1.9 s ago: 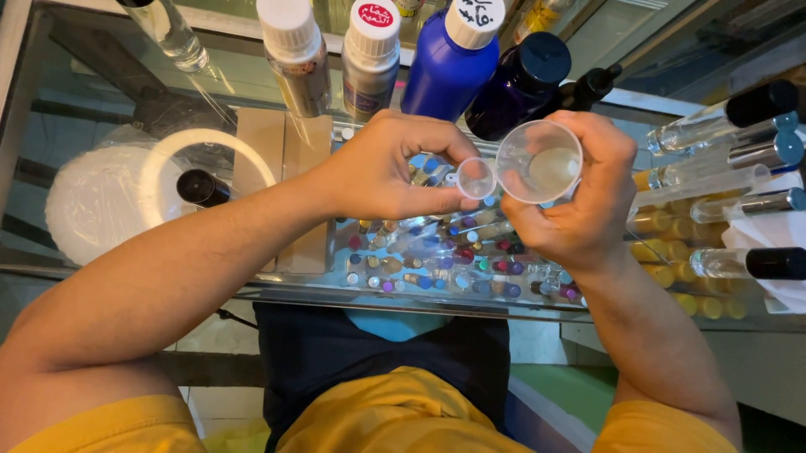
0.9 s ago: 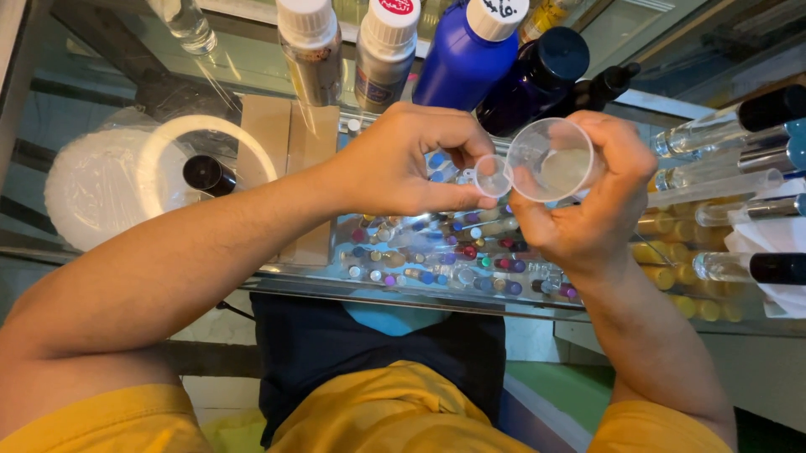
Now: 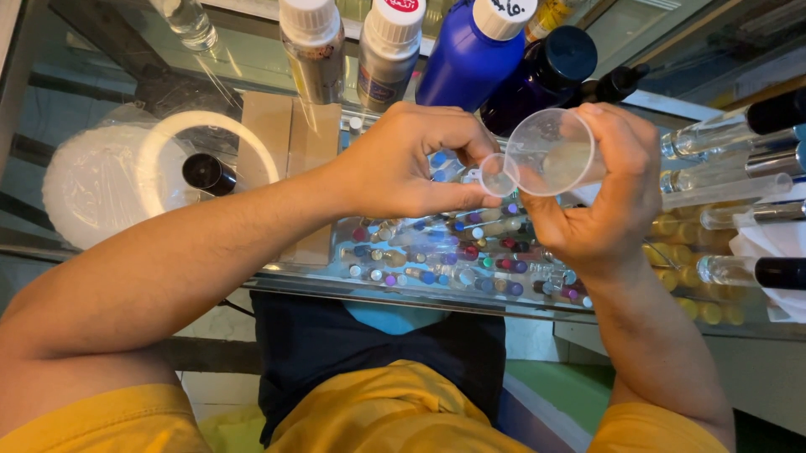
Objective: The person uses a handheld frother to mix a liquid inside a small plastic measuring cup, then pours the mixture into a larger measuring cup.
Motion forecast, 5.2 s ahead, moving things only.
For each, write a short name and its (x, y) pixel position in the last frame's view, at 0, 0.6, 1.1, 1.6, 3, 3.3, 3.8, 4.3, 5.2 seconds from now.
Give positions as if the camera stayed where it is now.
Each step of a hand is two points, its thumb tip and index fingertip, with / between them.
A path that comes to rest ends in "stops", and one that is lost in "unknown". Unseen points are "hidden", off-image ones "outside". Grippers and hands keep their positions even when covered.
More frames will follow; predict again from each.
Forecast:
right hand: (514, 161)/(587, 116) (522, 159)/(596, 122) (524, 157)/(591, 114) (526, 152)/(591, 116) (536, 150)/(599, 129) (537, 150)/(599, 128) (542, 151)/(596, 125) (538, 151)/(595, 126) (533, 151)/(594, 124)

